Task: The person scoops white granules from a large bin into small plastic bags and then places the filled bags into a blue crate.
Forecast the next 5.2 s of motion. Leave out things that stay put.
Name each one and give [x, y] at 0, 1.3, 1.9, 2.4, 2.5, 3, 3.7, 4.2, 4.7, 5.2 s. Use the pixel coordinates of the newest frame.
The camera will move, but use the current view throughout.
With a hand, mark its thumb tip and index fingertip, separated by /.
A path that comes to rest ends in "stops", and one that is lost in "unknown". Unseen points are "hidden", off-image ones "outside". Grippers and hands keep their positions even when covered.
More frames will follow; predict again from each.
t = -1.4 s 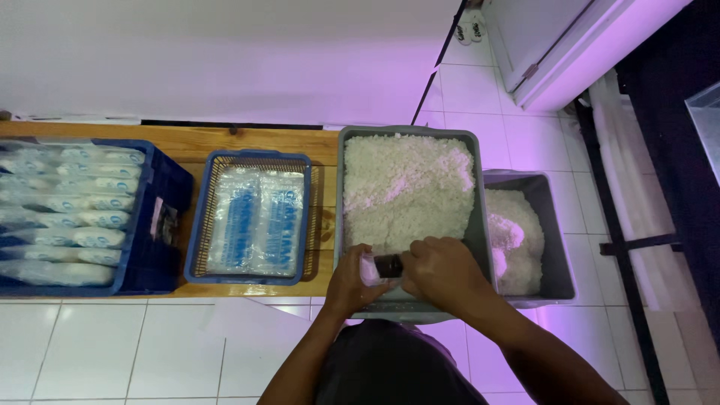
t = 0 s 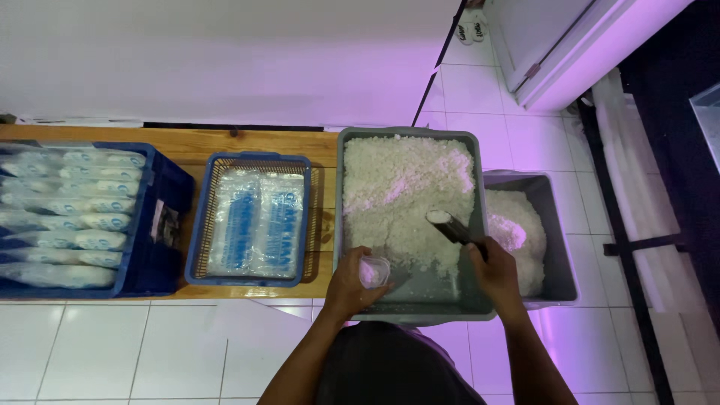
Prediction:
small black scoop: [454, 231] [399, 276] [426, 221] [415, 259] [403, 265] [421, 240] [429, 228] [437, 240] [393, 271] [429, 269]
right hand: [471, 242]/[475, 249] [404, 276]/[409, 285] [437, 231]/[441, 234] [439, 271]/[443, 256] [418, 272]/[430, 267] [434, 251]/[445, 246] [439, 236]/[445, 240] [456, 247]/[462, 247] [407, 270]/[419, 273] [440, 273]/[450, 289]

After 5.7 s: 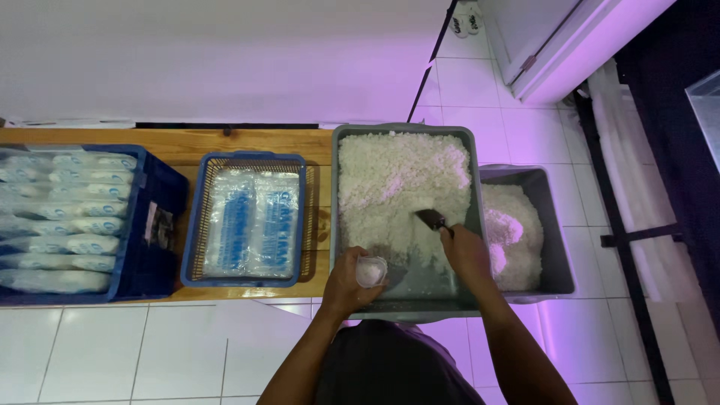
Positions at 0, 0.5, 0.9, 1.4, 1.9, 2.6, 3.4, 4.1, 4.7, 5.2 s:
small black scoop: [434, 220] [442, 236] [392, 270] [429, 233] [457, 218] [467, 219] stops
clear plastic bag with blue lettering: [370, 271] [372, 272] [369, 272] [374, 272] [371, 272] [400, 245] [390, 260] [404, 265] [393, 261] [393, 239]
left hand: [386, 283]/[363, 254] [387, 287]/[365, 255] [387, 287]/[367, 255] [388, 287]/[367, 256] [383, 289]/[363, 256] [427, 262]/[384, 216] [407, 278]/[396, 253] [409, 285]/[393, 255] [403, 282]/[385, 257] [407, 269]/[393, 238]
right hand: [442, 230]/[451, 243] [458, 245]/[463, 249] [408, 271]/[416, 265] [448, 245]/[453, 243] [467, 222]/[473, 215] [398, 289]/[398, 260] [440, 249]/[429, 242] [414, 237]/[415, 232] [441, 251]/[430, 230] [393, 284]/[399, 279]

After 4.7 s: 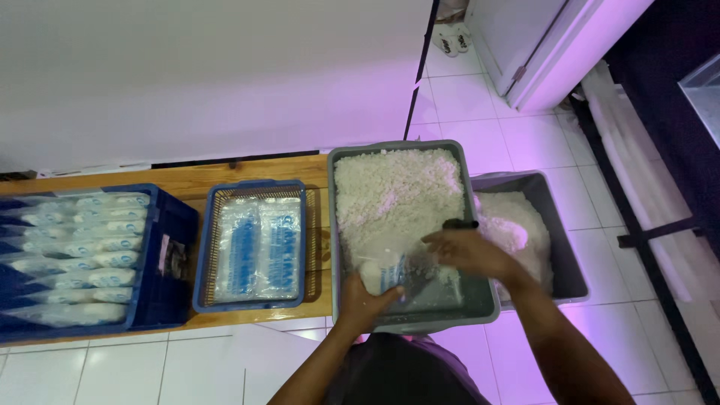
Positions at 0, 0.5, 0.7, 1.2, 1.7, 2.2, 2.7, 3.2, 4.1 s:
clear plastic bag with blue lettering: [393, 273] [389, 252] [391, 251] [382, 246] [395, 260] [395, 264] [406, 271] [415, 276] [406, 278]
left hand: [403, 294]/[385, 270] [405, 279]/[391, 251] [403, 279]/[390, 247] [396, 264]/[390, 251] [411, 290]/[404, 260] [410, 288]/[407, 264] [407, 290]/[407, 266] [421, 294]/[420, 272] [415, 291]/[415, 273]
right hand: [435, 259]/[424, 240] [393, 296]/[398, 290] [394, 297]/[394, 288] [397, 302]/[393, 281] [395, 305]/[393, 293] [388, 297]/[388, 287] [396, 307]/[392, 286] [407, 311]/[403, 251] [426, 278]/[423, 267]

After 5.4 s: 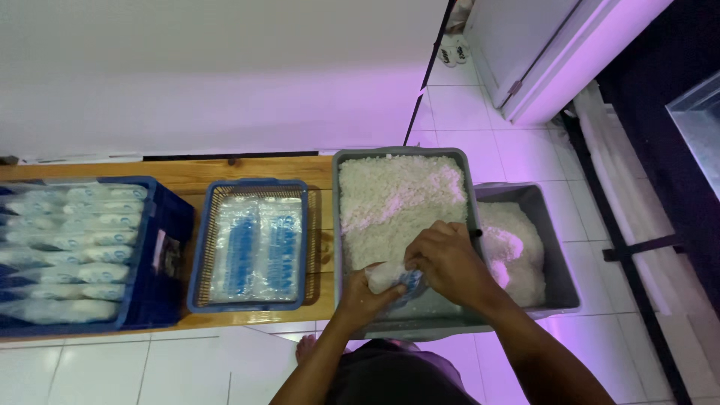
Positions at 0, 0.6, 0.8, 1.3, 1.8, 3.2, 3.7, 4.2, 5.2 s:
clear plastic bag with blue lettering: [393, 278] [282, 287] [283, 289] [278, 296] [203, 290] [118, 263] outside outside [40, 279]
left hand: [401, 288]/[397, 269] [313, 302]/[313, 281] [312, 302]/[312, 285] [306, 306]/[304, 296] [246, 297]/[245, 287] [121, 265]/[132, 247] outside [1, 282]/[3, 255] [52, 271]/[63, 258]
right hand: [405, 260]/[410, 263] [289, 277]/[290, 276] [287, 273]/[290, 277] [279, 284]/[277, 280] [203, 276]/[197, 283] [133, 309]/[146, 278] [4, 304]/[28, 286] outside [61, 266]/[66, 270]

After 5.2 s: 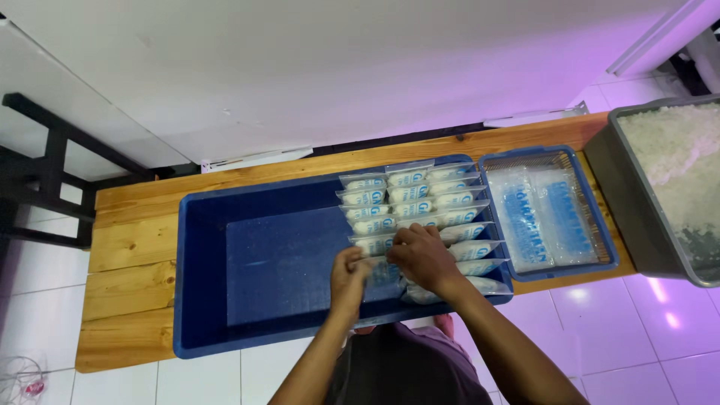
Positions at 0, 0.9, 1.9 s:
clear plastic bag with blue lettering: [378, 269] [373, 272] [433, 248]
left hand: [375, 261]/[361, 249] [338, 239]/[356, 254] [554, 238]/[527, 191]
right hand: [390, 254]/[395, 258] [389, 255]/[388, 250] [568, 260]/[555, 256]

